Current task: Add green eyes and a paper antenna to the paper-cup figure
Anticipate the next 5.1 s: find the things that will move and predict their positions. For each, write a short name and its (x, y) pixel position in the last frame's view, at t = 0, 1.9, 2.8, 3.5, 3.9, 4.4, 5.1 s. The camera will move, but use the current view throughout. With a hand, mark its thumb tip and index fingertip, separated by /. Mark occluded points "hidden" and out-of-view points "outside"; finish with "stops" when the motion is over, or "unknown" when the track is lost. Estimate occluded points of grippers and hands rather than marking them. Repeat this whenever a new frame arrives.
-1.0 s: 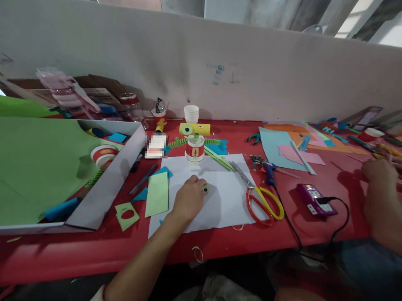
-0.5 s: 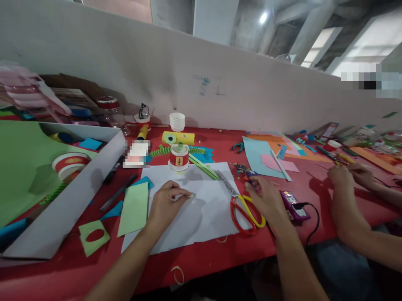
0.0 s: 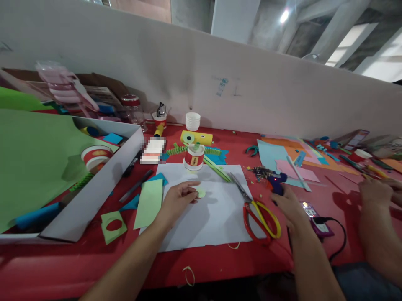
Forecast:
green paper eye with black pupil: (201, 193) (201, 194) (201, 193) (200, 191) (201, 192) (201, 196) (212, 180)
blue hot glue gun: (274, 181) (228, 199) hidden (251, 184) (262, 179) stops
right hand: (266, 192)/(267, 188) (225, 212)/(224, 206) unknown

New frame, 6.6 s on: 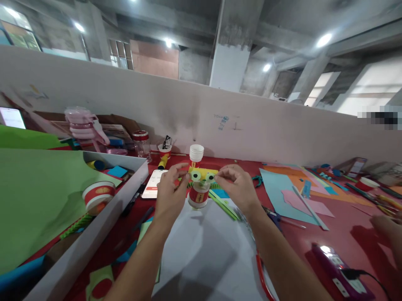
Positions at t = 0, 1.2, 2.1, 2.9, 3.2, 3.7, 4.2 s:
left hand: (188, 176)/(187, 165) (191, 176)/(187, 167) (191, 176)/(186, 166) (173, 178)/(164, 166) (162, 265)/(171, 265) outside outside/(79, 290)
right hand: (217, 177)/(217, 179) (215, 176)/(223, 168) (211, 180)/(219, 168) (233, 193)/(235, 189) (218, 282)/(210, 286) (220, 293)/(212, 293) (219, 296)/(214, 294)

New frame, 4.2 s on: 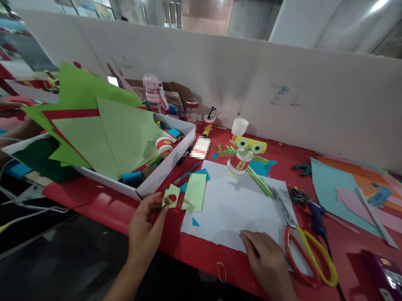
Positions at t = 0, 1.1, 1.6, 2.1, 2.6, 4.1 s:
green paper scrap with round hole: (171, 197) (225, 228) (213, 239) (188, 247) (159, 256) (159, 256)
left hand: (168, 205)/(160, 194) (222, 218)/(218, 219) (211, 230)/(209, 232) unknown
right hand: (246, 239)/(241, 235) (231, 222)/(224, 226) (219, 234)/(215, 235) (220, 240)/(216, 247) (227, 237)/(225, 250) (229, 235)/(226, 239)

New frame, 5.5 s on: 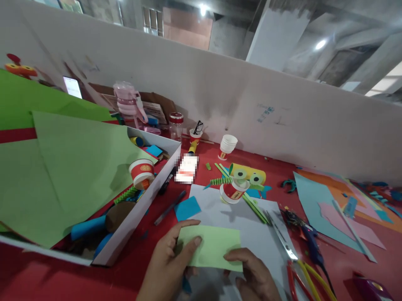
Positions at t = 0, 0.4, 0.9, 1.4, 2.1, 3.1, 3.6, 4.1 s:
light green paper rectangle: (210, 247) (219, 247) (227, 269) (231, 269) (229, 266) (228, 273) (236, 255) (227, 289)
small blue paper triangle: (186, 285) (186, 285) (186, 285) (186, 285) (186, 285) (186, 285) (167, 271) (173, 280)
left hand: (203, 237)/(200, 226) (208, 284)/(207, 230) (216, 285)/(215, 280) (223, 277)/(218, 273) (221, 266)/(203, 241) (202, 259)/(199, 258) (180, 283)/(176, 261) outside/(216, 292)
right hand: (233, 273)/(227, 258) (236, 264)/(230, 251) (242, 298)/(242, 291) (248, 284)/(244, 277) (245, 271)/(250, 273) (252, 278)/(240, 266) (259, 269)/(254, 260) (259, 285)/(255, 279)

